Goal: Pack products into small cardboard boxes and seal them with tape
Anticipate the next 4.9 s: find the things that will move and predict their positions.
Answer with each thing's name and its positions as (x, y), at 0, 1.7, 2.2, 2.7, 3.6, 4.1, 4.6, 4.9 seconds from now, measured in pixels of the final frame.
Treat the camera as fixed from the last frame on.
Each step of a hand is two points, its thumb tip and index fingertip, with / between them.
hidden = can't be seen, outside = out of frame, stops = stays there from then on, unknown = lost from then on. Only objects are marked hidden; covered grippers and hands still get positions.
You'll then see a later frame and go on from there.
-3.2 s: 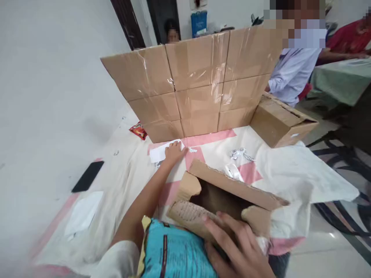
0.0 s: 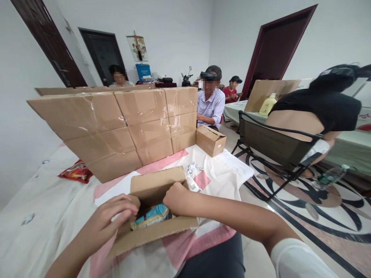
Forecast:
long small cardboard box: (154, 212) (151, 210) (151, 210) (151, 210) (158, 202) (145, 211) stops
blue and yellow snack bag: (151, 217) (159, 211) (159, 211) (159, 211) hidden hidden hidden hidden
right hand: (171, 207)/(172, 205) (225, 189)/(222, 194) (226, 210)/(223, 204) (185, 185)/(187, 190) (197, 168)/(200, 182) unknown

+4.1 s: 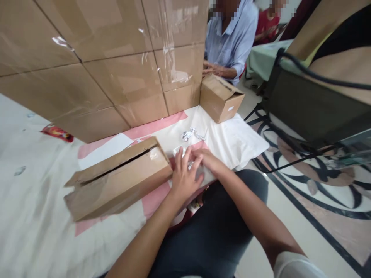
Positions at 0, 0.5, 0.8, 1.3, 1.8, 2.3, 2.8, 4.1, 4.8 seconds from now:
long small cardboard box: (119, 181) (119, 181) (119, 181) (119, 181) (119, 181) (119, 181) (119, 181) (116, 175) (105, 172)
strip of clear tape: hidden hidden hidden hidden (200, 169) (171, 217) (136, 212) (113, 162) hidden
left hand: (202, 174)/(203, 158) (195, 164)/(178, 145) (196, 164)/(179, 145) (193, 166)/(180, 146) (195, 169)/(182, 149) (169, 218)/(174, 219) (89, 239)/(101, 243) (101, 163)/(102, 158) (198, 180)/(204, 176)

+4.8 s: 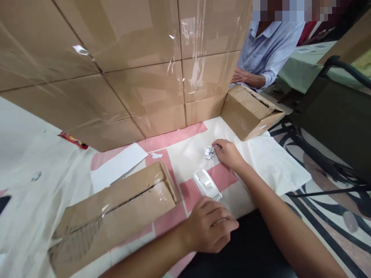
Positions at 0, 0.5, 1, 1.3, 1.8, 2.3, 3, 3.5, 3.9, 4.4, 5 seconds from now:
bunch of small white stickers: (211, 152) (211, 152) (206, 163) (205, 162) (207, 158) (217, 155) (219, 152) (216, 153) (210, 153) (206, 156) (204, 155)
left hand: (228, 226)/(237, 224) (205, 194)/(206, 189) (201, 175)/(200, 173) (201, 176)/(200, 173) (202, 174)/(202, 171) (209, 166)/(209, 171) (209, 164)/(210, 164) (204, 159)/(204, 160) (204, 159)/(205, 163) (203, 159)/(203, 163) (195, 156)/(197, 160)
right hand: (215, 148)/(211, 147) (217, 144)/(218, 146) (206, 162)/(207, 159) (203, 166)/(203, 159) (204, 161)/(206, 158) (212, 160)/(213, 152) (215, 153)/(215, 148) (211, 159)/(214, 145) (210, 162)/(206, 159) (214, 159)/(205, 160) (216, 160)/(209, 161)

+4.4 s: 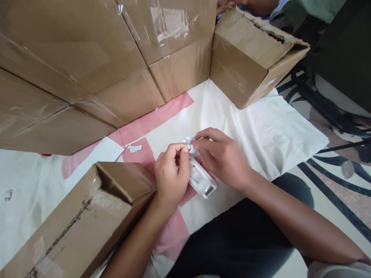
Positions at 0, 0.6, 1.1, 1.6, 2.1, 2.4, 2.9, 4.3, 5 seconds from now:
bunch of small white stickers: (190, 144) (185, 144) (198, 124) (194, 132) (192, 134) (193, 133) (206, 126) (239, 103) (253, 108)
left hand: (185, 149)/(187, 152) (174, 146)/(177, 151) (167, 145)/(170, 140) (173, 147)/(177, 142) (171, 146)/(176, 141) (179, 147)/(180, 156) (188, 141)/(187, 138) (215, 132)/(216, 139) (213, 136)/(212, 139)
right hand: (201, 145)/(190, 148) (202, 149)/(192, 152) (211, 133)/(202, 131) (202, 137)/(201, 133) (202, 141)/(198, 137) (204, 141)/(199, 136) (214, 133)/(209, 126) (245, 114)/(250, 102) (257, 117)/(263, 104)

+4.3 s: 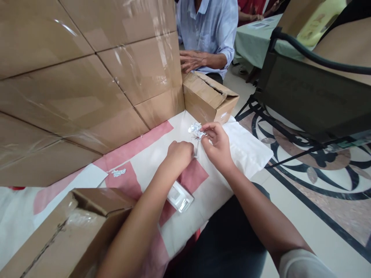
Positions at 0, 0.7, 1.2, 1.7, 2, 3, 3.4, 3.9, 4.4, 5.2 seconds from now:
bunch of small white stickers: (197, 131) (206, 135) (203, 136) (205, 137) (209, 134) (179, 154) (171, 151) (168, 151) (166, 159) (171, 164)
right hand: (203, 139)/(203, 131) (210, 140)/(211, 132) (209, 142)/(210, 134) (210, 142)/(211, 133) (213, 141)/(213, 133) (178, 158)/(174, 150) (179, 149)/(174, 148) (175, 148)/(174, 142) (164, 160)/(171, 159) (167, 161)/(178, 161)

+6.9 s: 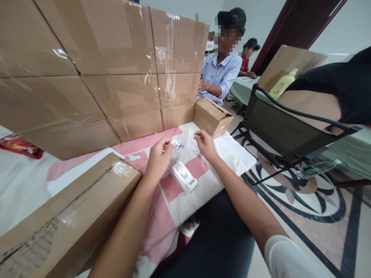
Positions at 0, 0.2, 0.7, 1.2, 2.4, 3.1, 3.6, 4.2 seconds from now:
long small cardboard box: (70, 220) (70, 220) (70, 220) (70, 220) (70, 220) (70, 220) (73, 230) (62, 243)
left hand: (171, 145)/(174, 146) (170, 145)/(175, 145) (171, 145)/(174, 145) (171, 146)/(175, 144) (171, 147)/(171, 141) (166, 156)/(164, 151) (107, 213)/(108, 183) (107, 227)/(113, 191)
right hand: (195, 135)/(195, 137) (186, 139)/(184, 140) (180, 147)/(178, 147) (177, 148)/(178, 147) (183, 140)/(180, 140) (185, 142)/(188, 141) (160, 168)/(157, 170) (144, 219)/(135, 216)

